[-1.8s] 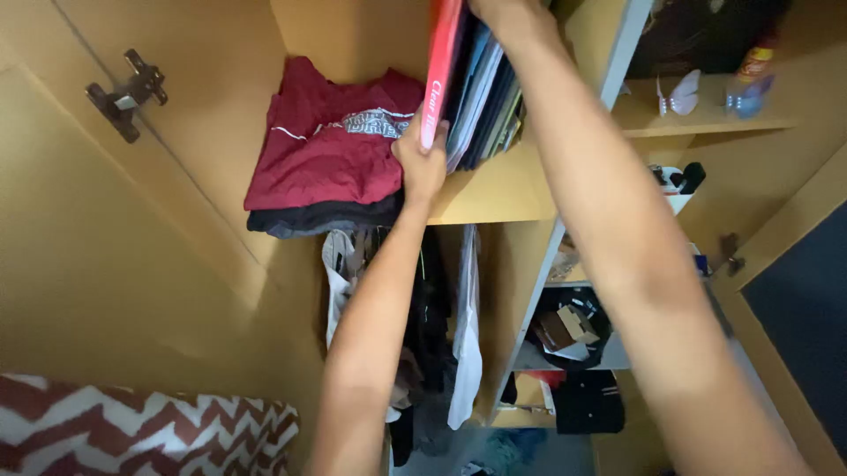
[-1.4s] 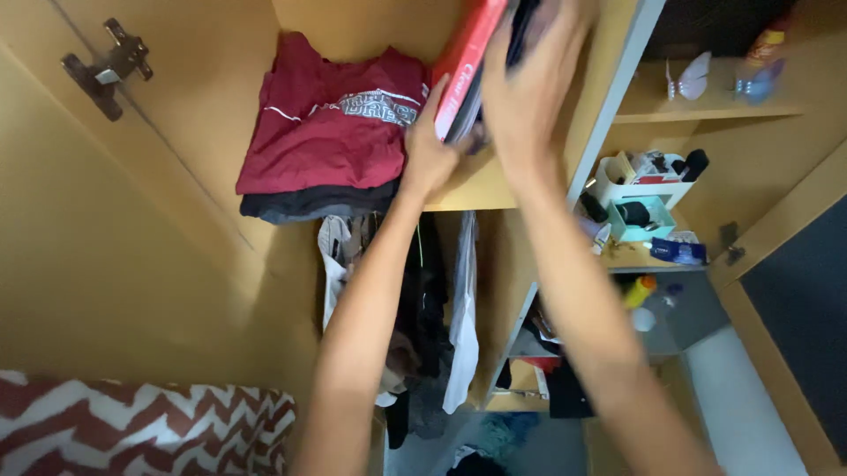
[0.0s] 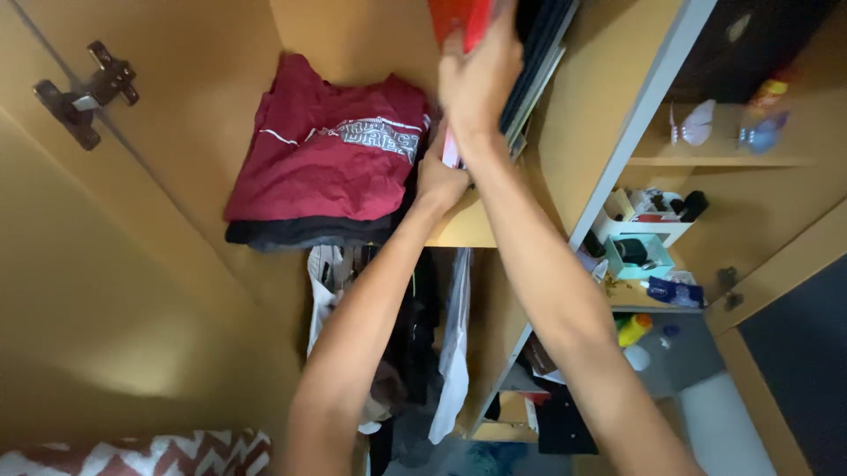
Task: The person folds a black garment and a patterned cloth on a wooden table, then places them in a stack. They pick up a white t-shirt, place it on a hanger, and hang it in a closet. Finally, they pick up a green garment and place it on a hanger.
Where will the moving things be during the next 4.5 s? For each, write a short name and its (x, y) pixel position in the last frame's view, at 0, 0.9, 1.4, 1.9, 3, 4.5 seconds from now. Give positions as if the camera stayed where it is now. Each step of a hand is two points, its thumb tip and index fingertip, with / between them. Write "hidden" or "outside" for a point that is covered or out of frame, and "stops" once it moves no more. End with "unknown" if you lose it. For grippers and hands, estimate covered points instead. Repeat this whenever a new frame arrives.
red binder: (459, 40) (454, 66) (387, 126) (481, 136) (502, 133) (454, 63)
bunch of dark folders and papers: (540, 66) (503, 98) (526, 102) (526, 102) (526, 102) (507, 74)
left hand: (483, 164)/(448, 119) (475, 52)/(445, 22) (423, 114)/(404, 98) (530, 178)/(520, 161) (492, 294)/(469, 230) (472, 152)/(401, 100)
right hand: (456, 27)/outside (509, 34)/(541, 4) (338, 68)/(351, 51) (454, 59)/(464, 59) (501, 156)/(553, 113) (473, 155)/(483, 144)

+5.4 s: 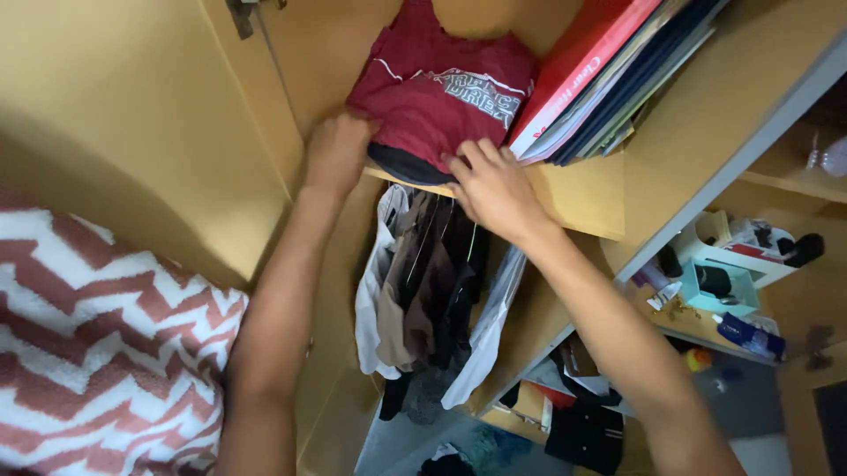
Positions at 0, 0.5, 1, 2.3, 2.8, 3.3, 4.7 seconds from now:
stack of folded maroon and dark shirts: (437, 99) (375, 97) (347, 89) hidden hidden hidden hidden
left hand: (370, 128)/(372, 124) (374, 111)/(332, 78) (362, 157)/(317, 112) outside outside outside outside
right hand: (454, 188)/(452, 158) (365, 69)/(369, 50) (349, 93)/(363, 67) outside outside outside outside

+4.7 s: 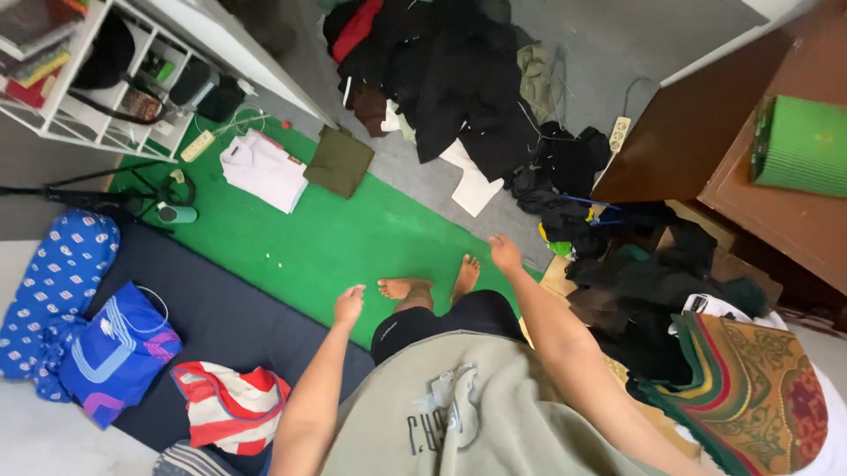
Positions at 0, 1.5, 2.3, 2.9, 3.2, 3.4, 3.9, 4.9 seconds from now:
black garment: (470, 106) (431, 83) (415, 88) (490, 4) (522, 20) outside outside (542, 62)
left hand: (360, 286)/(365, 283) (393, 108)/(376, 85) (423, 100)/(432, 113) outside outside outside unknown
right hand: (491, 239)/(497, 236) (444, 137)/(458, 141) (434, 120)/(431, 123) outside (541, 8)/outside outside outside outside

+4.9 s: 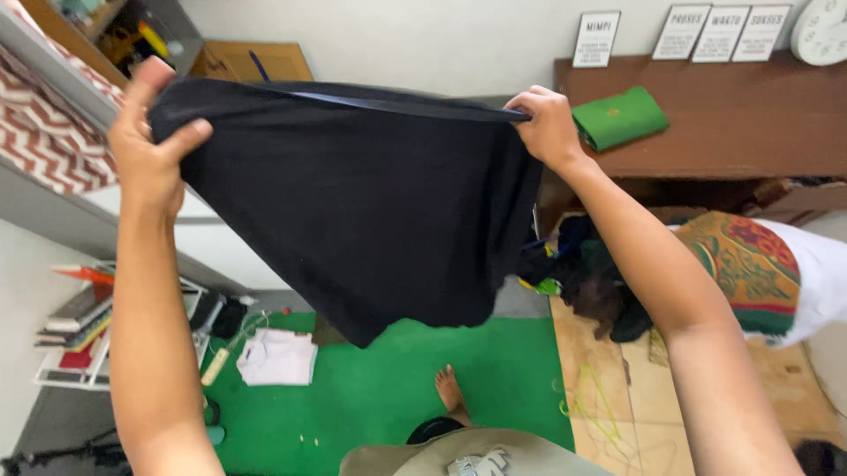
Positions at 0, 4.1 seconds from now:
black garment: (377, 198) (404, 269)
left hand: (214, 131)/(187, 84) (120, 155)/(133, 149)
right hand: (511, 117)/(509, 108) (767, 58)/(743, 69)

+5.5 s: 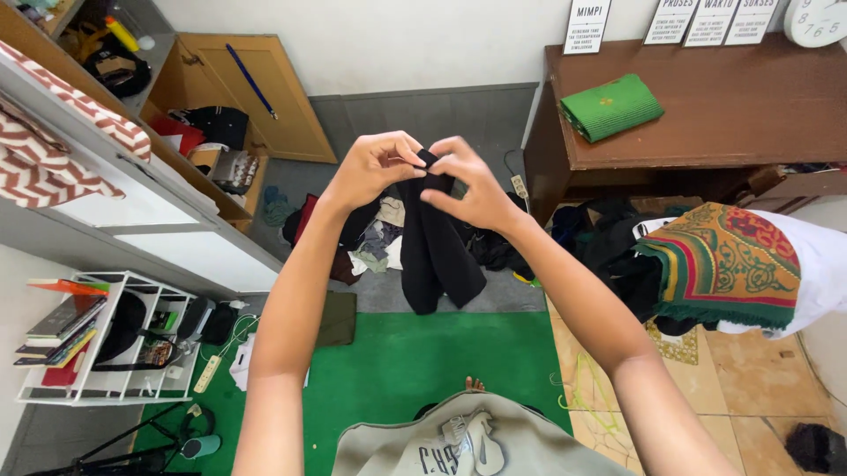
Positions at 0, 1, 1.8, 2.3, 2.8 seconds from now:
black garment: (430, 238) (403, 204) (406, 199) (453, 180) (463, 223)
left hand: (418, 172)/(416, 165) (254, 120)/(247, 116) (258, 125)/(251, 121) (294, 129)/(277, 124) (459, 136)/(444, 128)
right hand: (429, 193)/(435, 170) (543, 169)/(558, 154) (577, 149)/(584, 140) (626, 99)/(650, 77) (463, 148)/(473, 142)

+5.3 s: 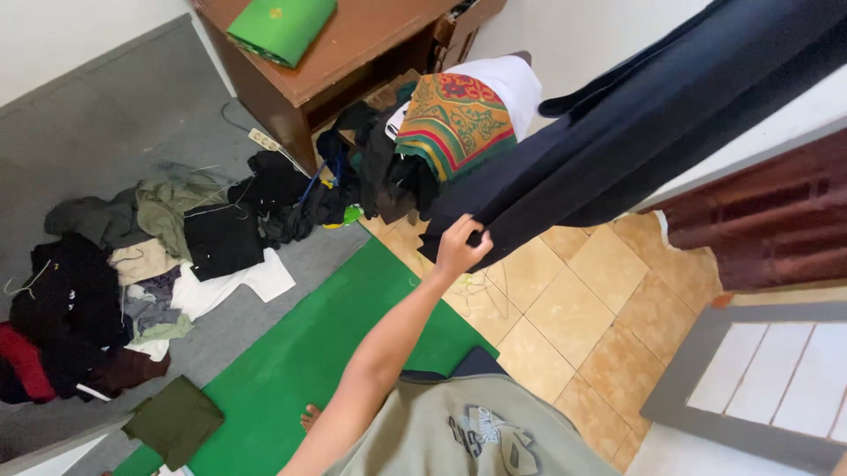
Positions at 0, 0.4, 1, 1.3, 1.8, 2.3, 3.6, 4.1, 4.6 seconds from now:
black garment: (648, 126) (664, 167) (285, 318) (312, 311) (377, 246) (438, 152) (345, 261) (308, 271) (307, 282)
left hand: (489, 236)/(480, 232) (423, 264)/(416, 262) (349, 313)/(342, 308) (324, 343)/(295, 344) (359, 343)/(342, 341) (315, 299)/(305, 293) (4, 338)/outside outside outside

